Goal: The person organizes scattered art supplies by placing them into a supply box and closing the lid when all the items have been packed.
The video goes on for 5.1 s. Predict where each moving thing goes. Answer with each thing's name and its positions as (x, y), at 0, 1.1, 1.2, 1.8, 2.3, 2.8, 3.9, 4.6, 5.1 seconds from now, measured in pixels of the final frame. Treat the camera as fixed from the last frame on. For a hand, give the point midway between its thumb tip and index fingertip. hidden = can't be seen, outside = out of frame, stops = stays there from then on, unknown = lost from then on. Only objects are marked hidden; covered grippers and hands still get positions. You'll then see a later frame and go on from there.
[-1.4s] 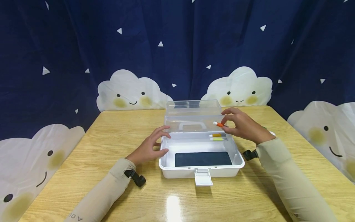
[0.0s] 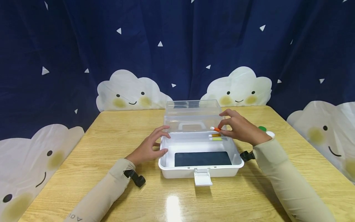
right hand: (220, 132) (222, 133) (222, 133) (222, 133) (221, 133) (221, 133) (226, 126) (233, 123) (238, 122)

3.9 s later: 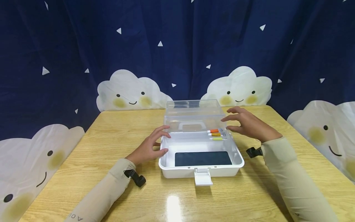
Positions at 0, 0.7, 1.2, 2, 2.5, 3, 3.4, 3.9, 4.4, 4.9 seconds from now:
right hand: (227, 125) (233, 122) (238, 122) (242, 121) (244, 121) (246, 122) (250, 123) (251, 127) (252, 129) (252, 131)

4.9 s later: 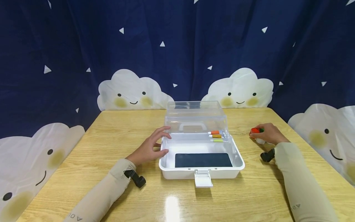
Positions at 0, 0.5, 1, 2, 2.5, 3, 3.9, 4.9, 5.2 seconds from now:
red-lidded paint jar: (255, 133) (254, 133) (254, 132) (251, 124) (248, 120) (247, 117) (239, 113) (224, 110) (222, 110)
right hand: (253, 133) (253, 133) (252, 131) (250, 124) (247, 120) (245, 118) (238, 114) (223, 111) (221, 111)

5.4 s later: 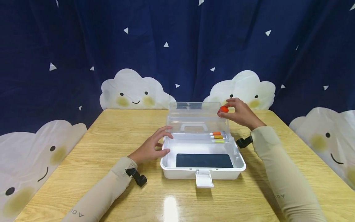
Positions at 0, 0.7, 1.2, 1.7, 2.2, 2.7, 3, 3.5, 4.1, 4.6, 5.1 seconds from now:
right hand: (222, 113) (221, 114) (220, 115) (221, 115) (223, 115) (228, 116) (230, 116) (233, 116) (243, 115) (250, 119) (256, 124)

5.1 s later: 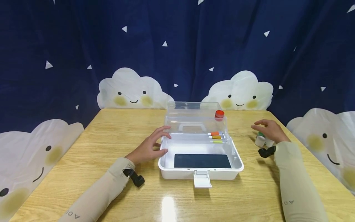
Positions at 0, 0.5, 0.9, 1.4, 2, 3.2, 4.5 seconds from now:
green-lidded paint jar: (261, 134) hidden hidden hidden (262, 131) (259, 127) (237, 110)
right hand: (254, 124) (257, 130) (258, 132) (259, 134) (258, 132) (258, 128) (236, 107)

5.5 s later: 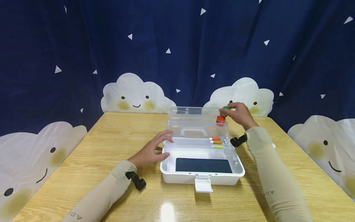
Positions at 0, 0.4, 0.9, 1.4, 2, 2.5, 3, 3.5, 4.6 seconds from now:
green-lidded paint jar: (225, 112) (220, 111) (215, 113) (212, 115) stops
right hand: (224, 109) (219, 109) (215, 110) (210, 115) (210, 117) (210, 116) (211, 115) (216, 114) (235, 117)

